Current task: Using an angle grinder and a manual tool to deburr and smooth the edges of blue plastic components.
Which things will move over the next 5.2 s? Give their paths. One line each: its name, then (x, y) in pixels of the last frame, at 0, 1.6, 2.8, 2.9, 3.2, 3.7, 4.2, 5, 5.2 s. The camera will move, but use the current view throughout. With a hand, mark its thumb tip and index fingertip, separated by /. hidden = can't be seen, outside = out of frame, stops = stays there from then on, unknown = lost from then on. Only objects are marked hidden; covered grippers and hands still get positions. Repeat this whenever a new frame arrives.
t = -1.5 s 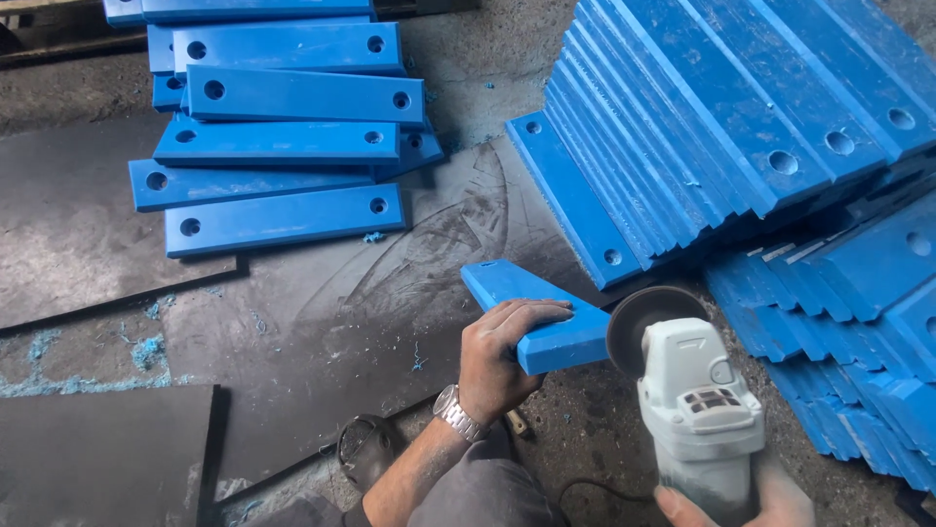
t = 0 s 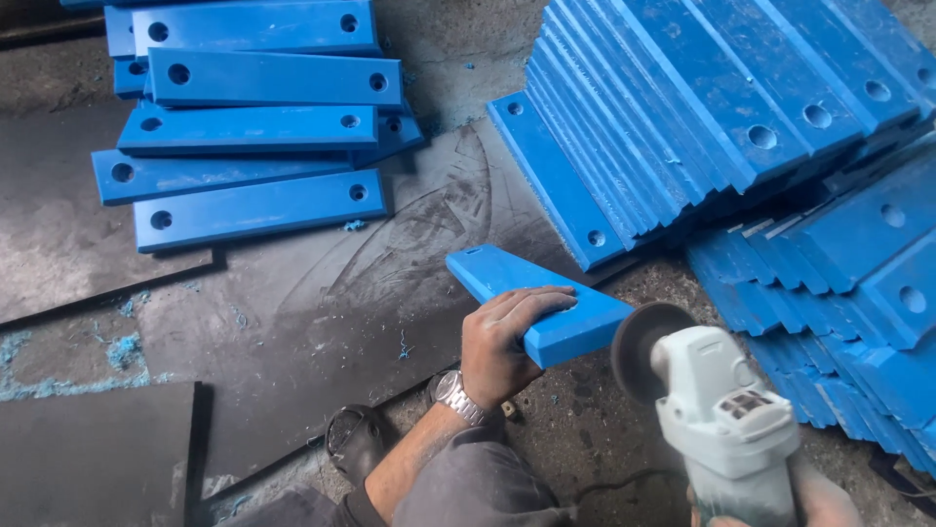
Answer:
white and green angle grinder: (724, 425) hidden (594, 367) stops
small manual deburring tool: (509, 408) (509, 408) (509, 408) (509, 408) (511, 392) (526, 281) (526, 272) (510, 276) (535, 276)
blue plastic plate with two holes: (541, 300) (344, 296) (409, 321) (413, 320) (413, 312) (416, 315) stops
left hand: (570, 336)/(568, 300) (218, 324)/(228, 317) (324, 361)/(293, 362) (332, 352)/(303, 347) (419, 346)/(395, 302) (434, 342)/(410, 285) stops

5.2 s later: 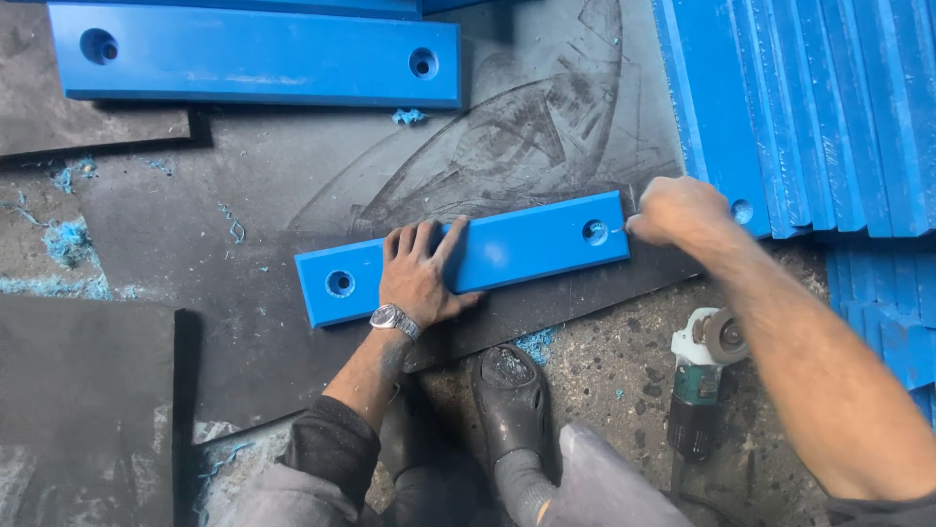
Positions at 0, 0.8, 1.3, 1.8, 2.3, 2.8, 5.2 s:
small manual deburring tool: (632, 228) (511, 281) (430, 291) (440, 323) (423, 298) (522, 356) hidden
blue plastic plate with two holes: (467, 258) (546, 245) (546, 254) (542, 255) (544, 257) (540, 251) hidden
left hand: (476, 302)/(462, 217) (436, 333)/(404, 258) (432, 343)/(386, 274) (432, 341)/(387, 274) (433, 342)/(388, 276) (447, 335)/(438, 312) unknown
right hand: (628, 221)/(647, 215) (505, 289)/(499, 266) (436, 293)/(439, 281) (449, 328)/(468, 327) (436, 284)/(444, 272) (522, 358)/(528, 359) unknown

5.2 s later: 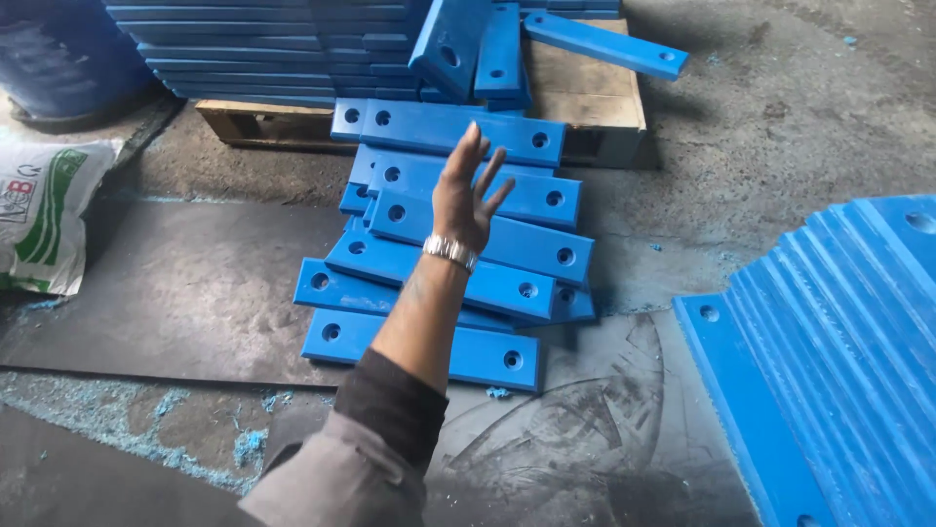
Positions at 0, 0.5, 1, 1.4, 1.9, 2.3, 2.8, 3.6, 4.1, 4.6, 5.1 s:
blue plastic plate with two holes: (749, 413) (749, 413) (749, 413) (749, 413) (739, 415) (687, 430) (658, 484) outside outside outside outside
left hand: (470, 143)/(473, 141) (507, 482)/(520, 476) outside outside outside outside outside outside outside/(521, 510) outside/(479, 517) outside/(524, 511)

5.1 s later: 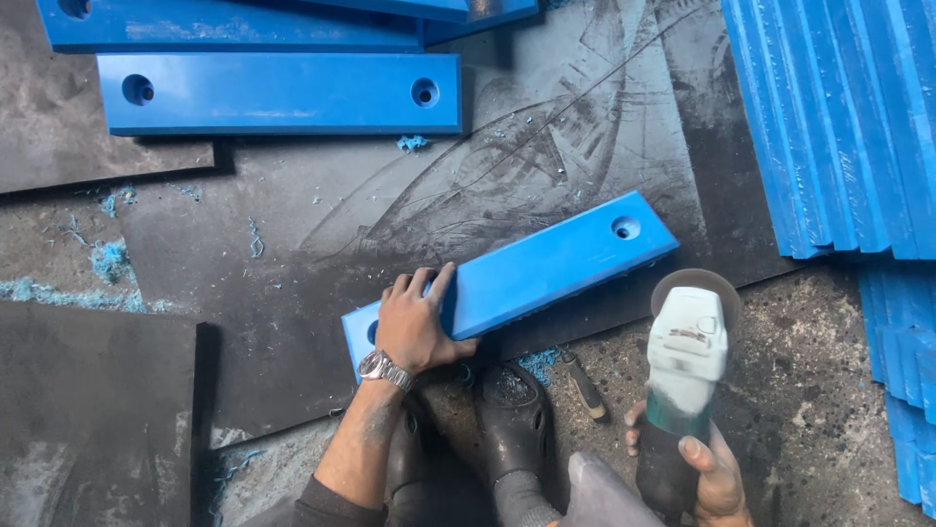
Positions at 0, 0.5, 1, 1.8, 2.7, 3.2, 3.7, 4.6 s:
white and green angle grinder: (682, 388) (672, 380) (727, 324) (707, 307) (593, 332) (766, 331) (715, 324) (520, 354)
blue plastic plate with two holes: (512, 283) (519, 246) (493, 289) (491, 289) (490, 292) (513, 283) (551, 281) (544, 273)
left hand: (467, 345)/(451, 263) (414, 310)/(408, 281) (410, 332)/(409, 294) (420, 322)/(415, 299) (421, 324)/(416, 300) (440, 319)/(434, 297) (469, 312)/(471, 292) (402, 341)/(406, 302)
right hand: (680, 437)/(649, 393) (658, 419)/(645, 379) (694, 343)/(719, 315) (672, 318)/(704, 286) (578, 359)/(610, 313) (736, 338)/(753, 313) (685, 337)/(711, 307) (518, 393)/(554, 329)

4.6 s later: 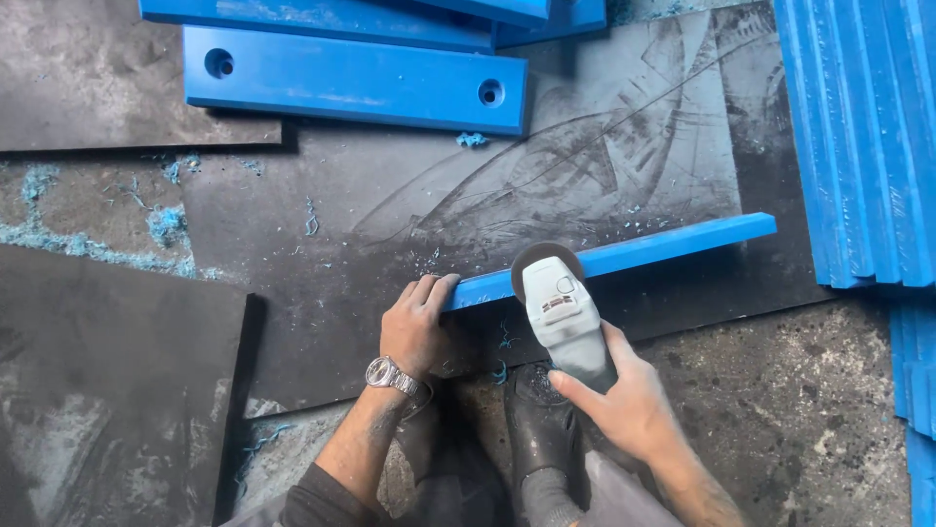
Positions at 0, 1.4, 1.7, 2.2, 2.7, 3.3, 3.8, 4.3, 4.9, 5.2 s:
white and green angle grinder: (570, 337) (509, 360) (608, 345) (531, 365) (493, 383) (741, 340) (683, 353) (889, 335) (859, 446) outside
blue plastic plate with two holes: (603, 261) (593, 267) (588, 267) (590, 264) (591, 270) (596, 269) (615, 264) (609, 246) (912, 302) outside
left hand: (445, 315)/(455, 277) (432, 314)/(439, 283) (430, 314)/(436, 284) (434, 310)/(436, 284) (441, 312)/(438, 286) (464, 315)/(454, 280) (477, 304)/(485, 275) (478, 297)/(478, 264) (878, 339)/outside outside
right hand: (562, 374)/(597, 318) (501, 404)/(530, 333) (579, 372)/(616, 327) (515, 414)/(541, 340) (489, 423)/(501, 350) (723, 348)/(726, 325) (676, 363)/(675, 320) (880, 347)/(861, 322) (832, 486)/(838, 428) outside

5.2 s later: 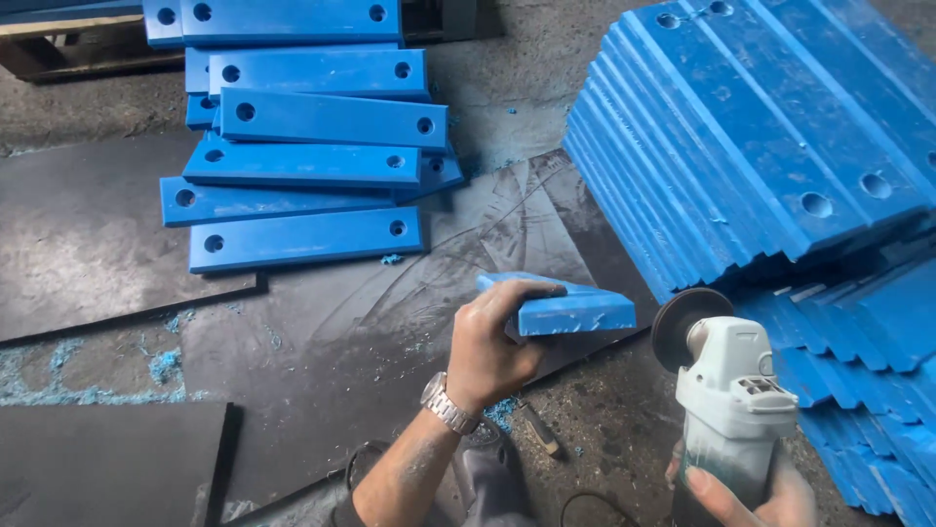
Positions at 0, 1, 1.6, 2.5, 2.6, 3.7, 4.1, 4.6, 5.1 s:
white and green angle grinder: (728, 422) (720, 444) (725, 437) (712, 508) (678, 502) (659, 402) (654, 376) (638, 339) (538, 338)
blue plastic plate with two holes: (559, 305) (559, 320) (558, 322) (569, 336) (571, 336) (479, 292) (476, 325) (490, 330) (479, 332)
left hand: (550, 327)/(555, 288) (574, 360)/(573, 320) (561, 354)/(572, 320) (581, 391)/(600, 355) (595, 387)/(602, 355) (496, 303)/(492, 275) (497, 329)/(502, 308) (425, 353)/(419, 340) (425, 349)/(419, 337)
right hand: (698, 481)/(714, 424) (677, 508)/(732, 425) (689, 509)/(736, 417) outside/(766, 482) outside/(760, 490) unknown

